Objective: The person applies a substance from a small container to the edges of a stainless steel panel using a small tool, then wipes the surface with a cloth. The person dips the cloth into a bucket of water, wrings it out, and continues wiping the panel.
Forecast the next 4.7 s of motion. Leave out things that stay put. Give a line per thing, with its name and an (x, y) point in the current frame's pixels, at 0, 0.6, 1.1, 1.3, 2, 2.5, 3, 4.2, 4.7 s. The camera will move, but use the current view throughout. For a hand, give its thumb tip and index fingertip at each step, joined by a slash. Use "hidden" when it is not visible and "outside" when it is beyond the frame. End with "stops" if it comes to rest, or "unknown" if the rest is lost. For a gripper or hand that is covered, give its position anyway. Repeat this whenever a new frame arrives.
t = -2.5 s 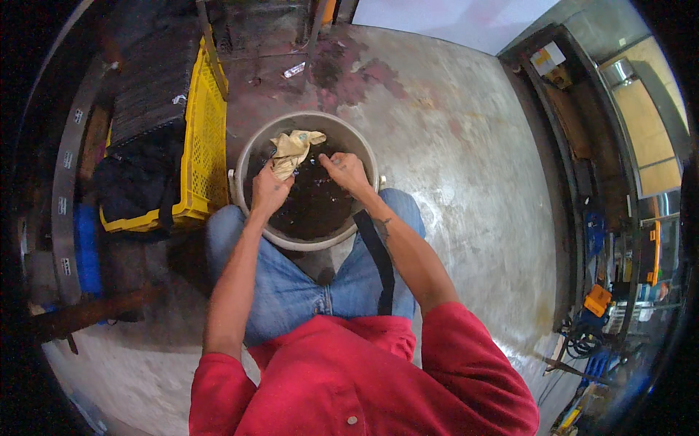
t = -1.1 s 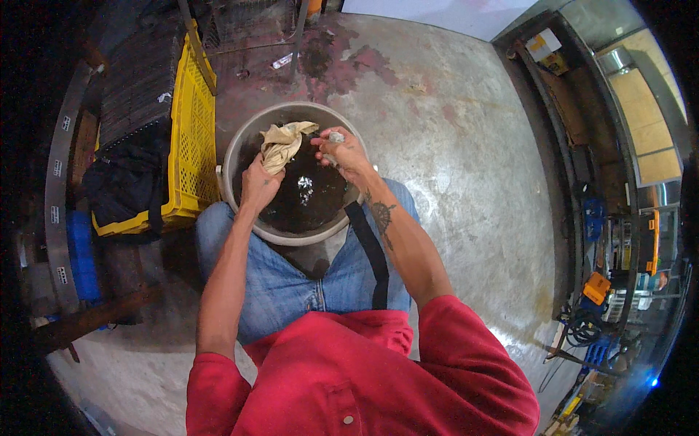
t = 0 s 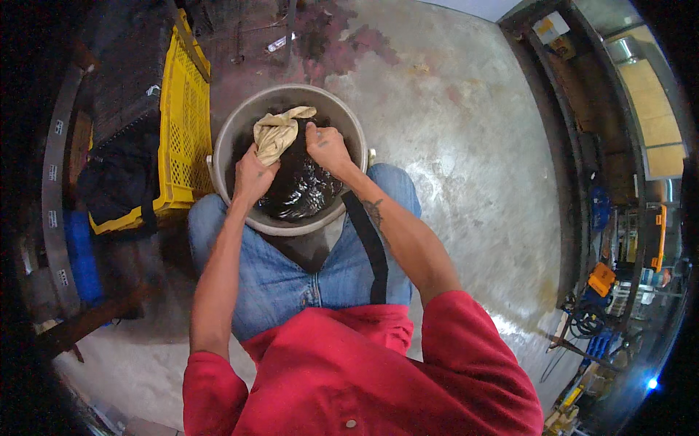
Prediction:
yellow cloth: (276, 133) (278, 187) (294, 280) (309, 383) hidden hidden hidden hidden hidden
left hand: (276, 161)/(266, 147) (287, 210)/(268, 194) (319, 341)/(279, 312) (337, 434)/(283, 409) unknown
right hand: (307, 123)/(313, 146) (331, 113)/(328, 139) (381, 39)/(372, 69) (399, 7)/(390, 35) (453, 243)/(434, 255) (401, 420)/(389, 419) unknown

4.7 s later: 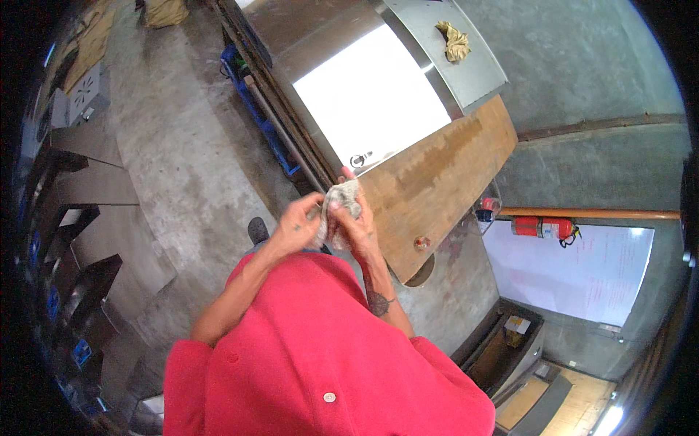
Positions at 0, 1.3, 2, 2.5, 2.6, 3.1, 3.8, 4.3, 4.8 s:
gray wiping rag: (341, 207) (369, 158) (370, 210) (360, 183) (358, 176) (350, 168) (316, 208) (208, 164) (157, 74)
left hand: (327, 211)/(331, 205) (325, 191)/(321, 181) (349, 171)/(344, 153) (324, 157)/(338, 134) (305, 165)/(316, 142) (274, 212)/(279, 194) (279, 224)/(282, 198) (209, 174)/(213, 157) (145, 53)/(145, 49)
right hand: (334, 201)/(341, 178) (368, 171)/(371, 158) (362, 215)/(367, 210) (354, 199)/(358, 187) (353, 191)/(357, 181) (350, 186)/(354, 178) (318, 214)/(317, 199) (216, 154)/(211, 153) (175, 78)/(175, 80)

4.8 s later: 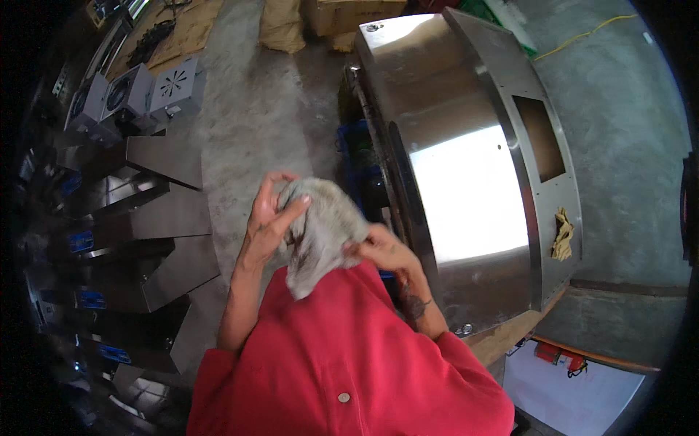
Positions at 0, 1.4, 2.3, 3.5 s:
gray wiping rag: (319, 231) (381, 44) (385, 62) (364, 52)
left hand: (306, 199)/(302, 182) (321, 62)/(322, 69) (368, 46)/(369, 35) (316, 69)/(323, 63)
right hand: (344, 249)/(332, 230) (382, 54)/(383, 46) (381, 71)/(387, 61) (365, 60)/(366, 54)

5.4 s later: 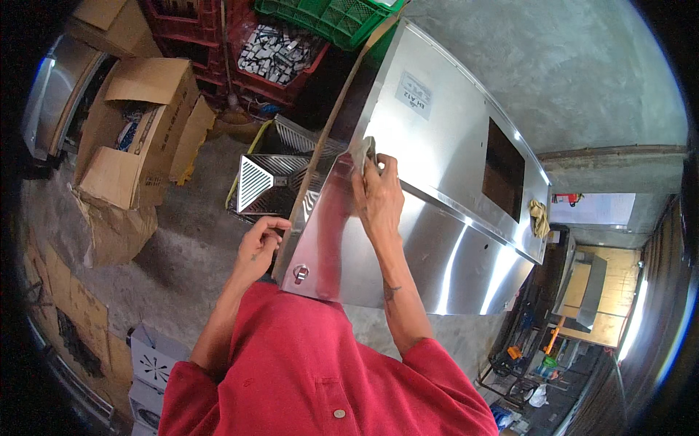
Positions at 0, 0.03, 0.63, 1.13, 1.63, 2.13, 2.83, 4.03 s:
gray wiping rag: (365, 153) (364, 147) (378, 157) (342, 155) (408, 142) (390, 141) (371, 144) (381, 83)
left hand: (275, 237)/(286, 224) (272, 237)/(284, 224) (263, 228)/(276, 214) (264, 234)/(278, 219) (287, 209)/(294, 195) (301, 189)/(300, 179) (299, 193)/(299, 184) (296, 197)/(295, 185)
right hand: (358, 170)/(368, 160) (357, 166)/(367, 155) (365, 175)/(373, 159) (346, 177)/(345, 151) (406, 156)/(410, 138) (384, 136)/(388, 128) (365, 145)/(361, 138) (385, 92)/(380, 83)

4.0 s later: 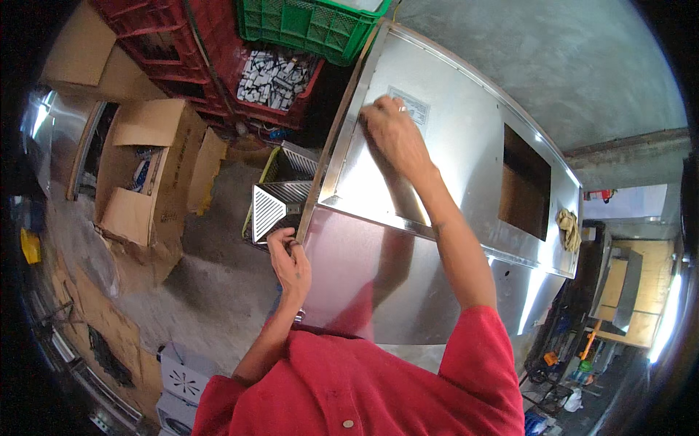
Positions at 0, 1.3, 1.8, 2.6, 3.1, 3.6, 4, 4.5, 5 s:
gray wiping rag: (367, 113) (350, 168) (392, 37) (394, 29) (378, 19) (413, 44) (383, 22) (413, 37) (394, 43)
left hand: (292, 244)/(289, 232) (292, 250)/(289, 238) (290, 252)/(289, 240) (292, 255)/(291, 243) stops
right hand: (373, 123)/(366, 113) (358, 170)/(353, 160) (390, 39)/(390, 35) (396, 33)/(396, 28) (381, 20)/(378, 17) (412, 31)/(418, 29) (383, 20)/(385, 16) (408, 36)/(416, 28) (391, 33)/(386, 20)

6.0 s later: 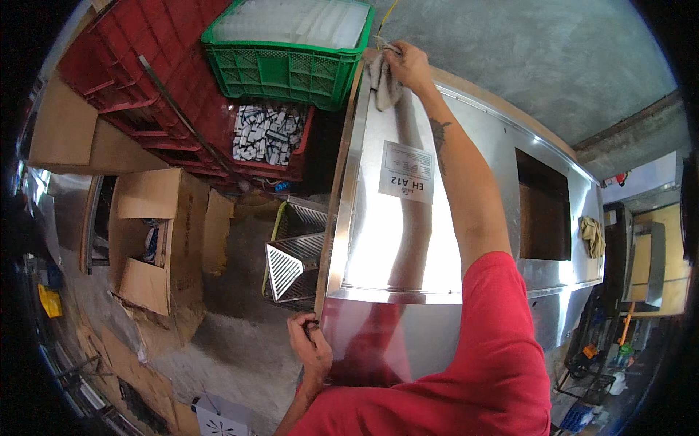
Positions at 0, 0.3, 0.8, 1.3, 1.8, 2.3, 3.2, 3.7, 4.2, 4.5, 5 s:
gray wiping rag: (383, 78) (398, 80) (357, 66) (492, 206) (483, 395) (520, 426) (564, 376) (575, 371) (544, 397) (529, 404) (511, 425)
left hand: (310, 328)/(309, 318) (312, 328)/(311, 319) (310, 327)/(309, 317) (301, 310)/(296, 299) (469, 391)/(472, 366) (515, 431)/(517, 416) (574, 365)/(575, 359) (572, 366)/(573, 360) (571, 397)/(569, 397) (574, 427)/(574, 429) unknown
right hand: (382, 56)/(384, 46) (399, 55)/(399, 43) (362, 64)/(354, 58) (512, 179)/(510, 158) (503, 410)/(506, 401) (524, 430)/(521, 426) (558, 388)/(556, 377) (578, 381)/(578, 371) (552, 398)/(547, 397) (540, 401)/(537, 402) (521, 425)/(518, 423)

